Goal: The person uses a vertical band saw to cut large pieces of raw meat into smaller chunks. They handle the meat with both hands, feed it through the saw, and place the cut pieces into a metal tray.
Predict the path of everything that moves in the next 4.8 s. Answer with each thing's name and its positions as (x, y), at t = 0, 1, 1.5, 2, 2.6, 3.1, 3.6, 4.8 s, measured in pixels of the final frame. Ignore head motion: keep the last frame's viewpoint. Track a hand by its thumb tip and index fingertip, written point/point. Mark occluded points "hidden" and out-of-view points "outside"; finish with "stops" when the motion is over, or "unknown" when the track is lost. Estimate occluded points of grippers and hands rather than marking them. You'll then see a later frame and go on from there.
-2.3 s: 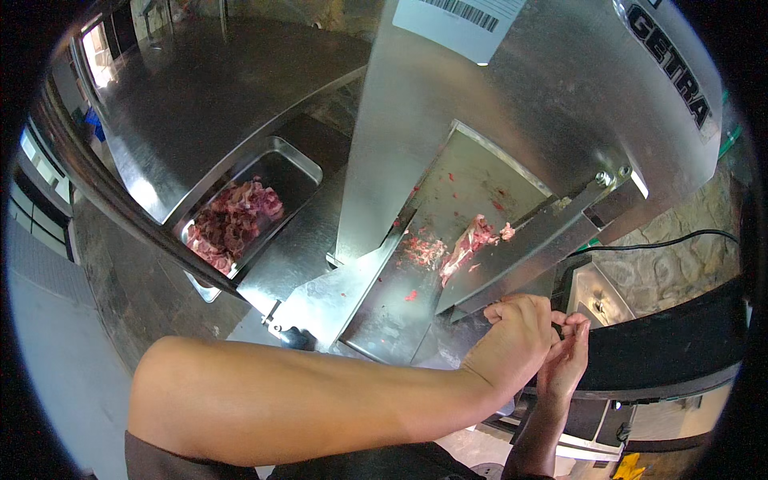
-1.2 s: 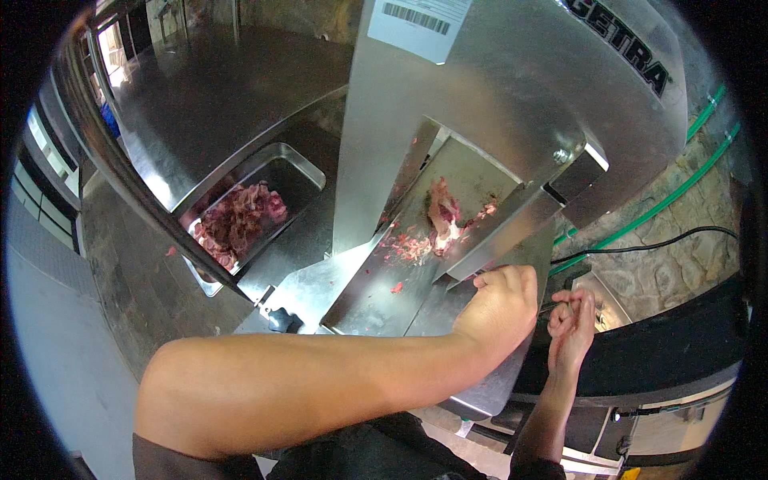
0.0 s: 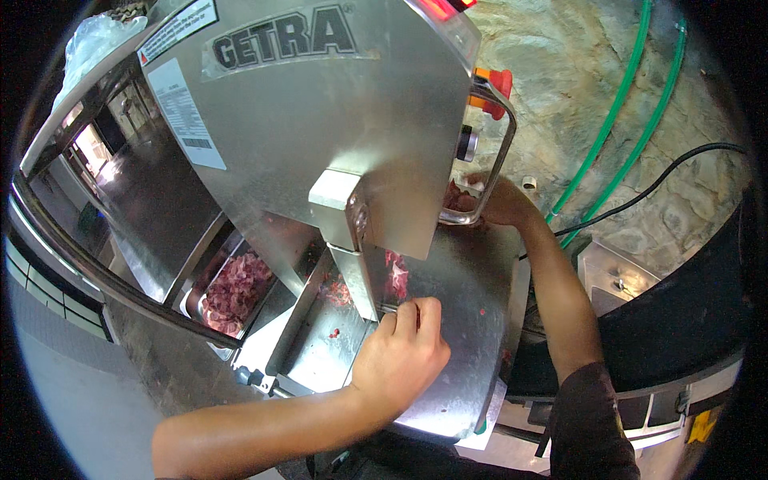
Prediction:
flat slice of raw meat with yellow fat: (396, 276) (451, 255) (460, 401) (360, 446) (350, 453) outside (204, 406) hidden
thick pink chunk of raw meat: (462, 194) (451, 202) (460, 198) (519, 280) (398, 469) outside (227, 411) hidden
left hand: (419, 336)/(410, 339) (420, 331)/(420, 313) (450, 416)/(449, 393) (354, 453)/(365, 431) outside/(371, 445) outside/(327, 477) (208, 394)/(222, 391) (309, 420)/(307, 420)
right hand: (456, 186)/(464, 180) (471, 266)/(480, 244) (452, 216)/(464, 186) (544, 255)/(506, 247) outside/(406, 453) outside (253, 453)/(264, 430) outside

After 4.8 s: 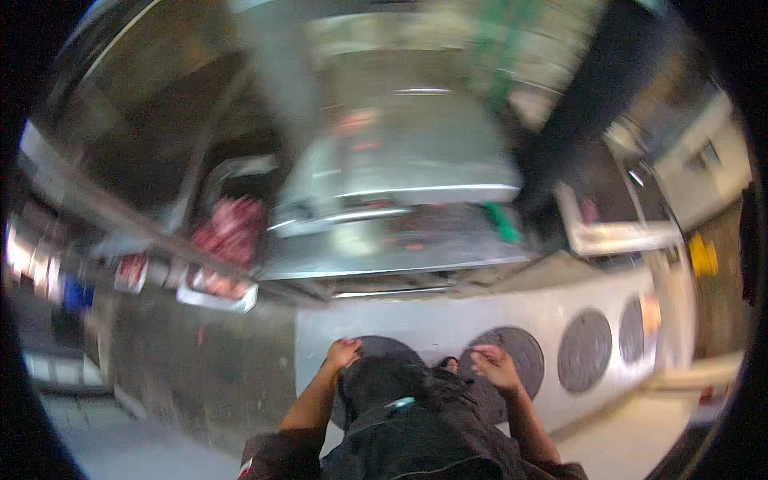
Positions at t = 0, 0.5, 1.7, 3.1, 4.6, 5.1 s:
large long piece of raw meat: hidden (573, 193) (525, 181) (598, 161) (639, 237) (620, 252)
left hand: (361, 343)/(357, 346) (524, 320)/(519, 315) (555, 211)/(544, 190) (605, 156)/(589, 153) (634, 220)/(629, 202) (599, 248)/(593, 231)
right hand: (475, 357)/(474, 352) (545, 373)/(545, 371) (538, 209)/(540, 193) (610, 204)/(594, 195) (662, 243)/(652, 232) (674, 252)/(654, 222)

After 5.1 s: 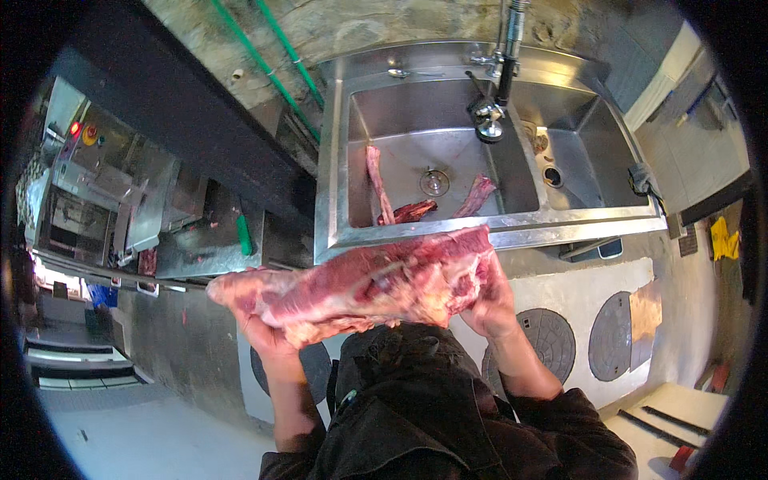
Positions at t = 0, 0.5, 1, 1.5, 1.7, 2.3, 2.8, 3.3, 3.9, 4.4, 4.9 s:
steel band saw pusher arm with handle: hidden (107, 190) (107, 190) (107, 190) (107, 190) (107, 190) (107, 190) (112, 189) (101, 209) (99, 209) (110, 205)
large long piece of raw meat: (366, 286) (246, 340) (177, 326) (169, 242) (172, 224) (207, 202) (213, 216) (209, 210) (196, 210) (164, 207) (175, 192)
left hand: (223, 292)/(243, 268) (192, 350)/(204, 327) (144, 326)/(152, 310) (137, 235)/(147, 227) (143, 220)/(153, 215) (133, 237)/(134, 225) (140, 219)/(141, 215) (144, 199)/(142, 197) (132, 242)/(129, 238) (137, 248)/(136, 237) (147, 236)/(146, 228)
right hand: (475, 314)/(469, 231) (290, 348)/(312, 262) (237, 344)/(222, 307) (221, 281)/(220, 239) (219, 246)/(218, 207) (212, 226)/(213, 182) (224, 225)/(228, 190) (222, 222)/(227, 181) (213, 217)/(213, 181) (207, 205)/(207, 174) (200, 211)/(216, 168)

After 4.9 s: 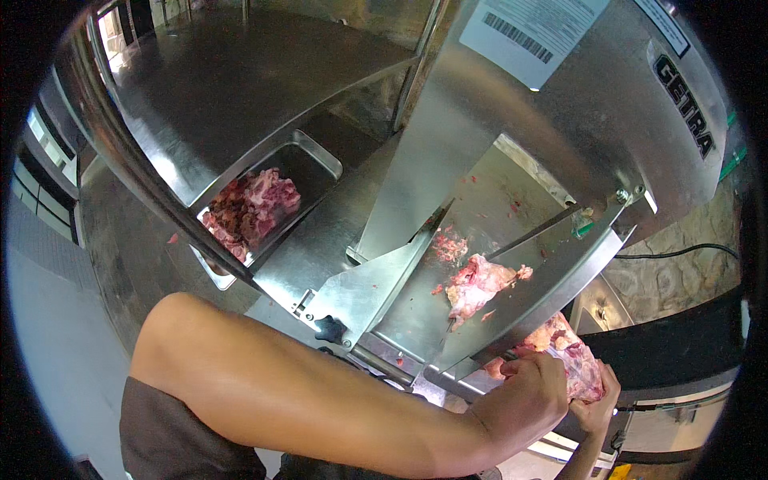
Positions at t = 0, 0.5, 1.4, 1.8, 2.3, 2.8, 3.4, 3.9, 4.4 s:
steel band saw pusher arm with handle: (550, 288) (544, 293) (538, 282) (540, 276) (545, 256) (549, 251) (546, 249) (538, 296) (535, 308)
large long piece of raw meat: (546, 336) (547, 336) (546, 321) (552, 309) (560, 302) (574, 323) (575, 323) (552, 367) (541, 333)
left hand: (533, 393)/(523, 370) (527, 382)/(523, 362) (531, 367)/(525, 346) (532, 356)/(526, 334) (539, 330)/(538, 307) (539, 321)/(540, 297) (533, 321)/(529, 306) (516, 383)/(512, 366) (518, 402)/(513, 386)
right hand: (565, 397)/(590, 368) (573, 398)/(594, 364) (572, 394)/(589, 360) (572, 386)/(589, 353) (578, 371)/(598, 338) (575, 375)/(601, 346) (574, 385)/(598, 360) (568, 410)/(584, 381) (562, 386)/(579, 356)

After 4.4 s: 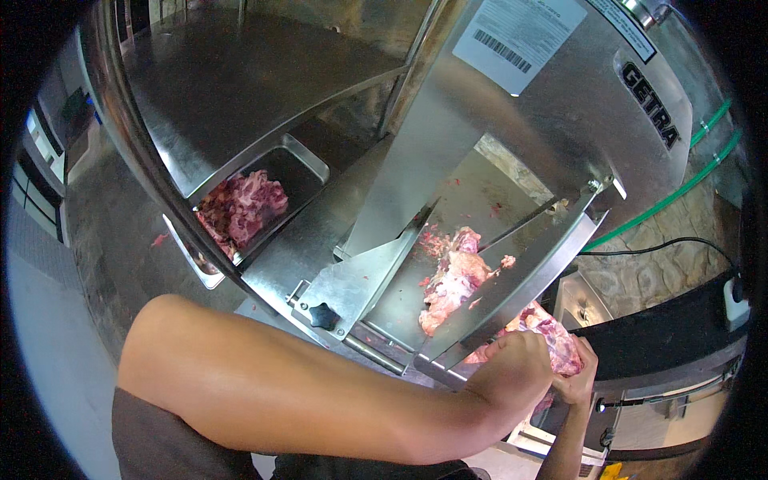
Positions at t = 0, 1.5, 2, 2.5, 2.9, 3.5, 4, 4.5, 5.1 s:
steel band saw pusher arm with handle: (518, 286) (524, 280) (526, 276) (521, 263) (524, 264) (524, 257) stops
large long piece of raw meat: (524, 322) (534, 326) (535, 318) (535, 306) (536, 302) (536, 297) (537, 290) (539, 286) (534, 298)
left hand: (508, 383)/(502, 367) (517, 377)/(511, 354) (514, 371)/(510, 352) (514, 351)/(510, 331) (518, 348)/(512, 327) (519, 339)/(514, 320) (517, 335)/(514, 316) (518, 330)/(517, 312) (506, 331)/(503, 313)
right hand: (548, 374)/(562, 346) (546, 376)/(561, 345) (547, 368)/(560, 335) (547, 360)/(560, 329) (548, 352)/(561, 326) (552, 354)/(564, 324) (554, 350)/(566, 316) (557, 350)/(566, 316) (548, 353)/(561, 321)

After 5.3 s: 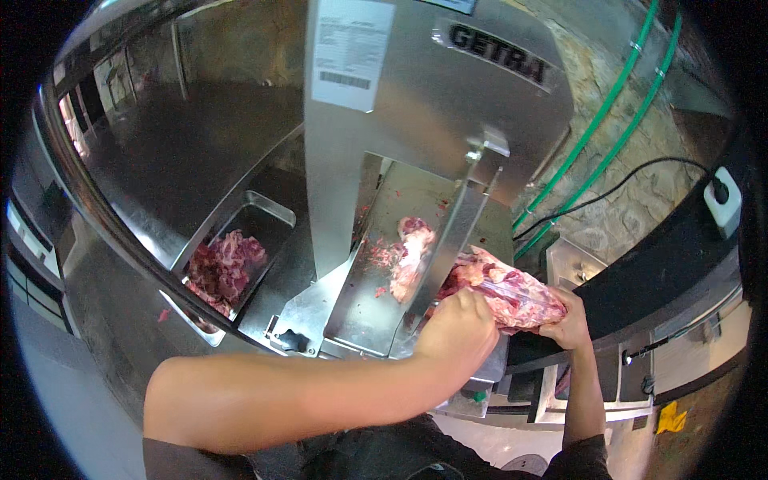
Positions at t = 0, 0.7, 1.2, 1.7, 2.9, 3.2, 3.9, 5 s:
steel band saw pusher arm with handle: (446, 252) (430, 251) stops
large long piece of raw meat: (494, 288) (488, 348) (492, 401) (448, 422) (507, 380) (507, 380) (507, 380) hidden
small round chunk of raw meat: (414, 229) (414, 229) (414, 229) (414, 229) (414, 229) (414, 229) (414, 229) (402, 245)
left hand: (463, 333)/(459, 314) (459, 391)/(470, 364) (503, 447)/(502, 420) (427, 398)/(440, 404) (228, 355)/(233, 351) (233, 301)/(257, 299) (232, 298)/(255, 303) (229, 306)/(244, 308)
right hand: (535, 331)/(540, 293) (542, 395)/(554, 363) (506, 455)/(507, 431) (469, 460)/(485, 440) (524, 98)/(508, 90) (521, 95)/(513, 84) (464, 213)/(456, 207) (392, 239)/(374, 234)

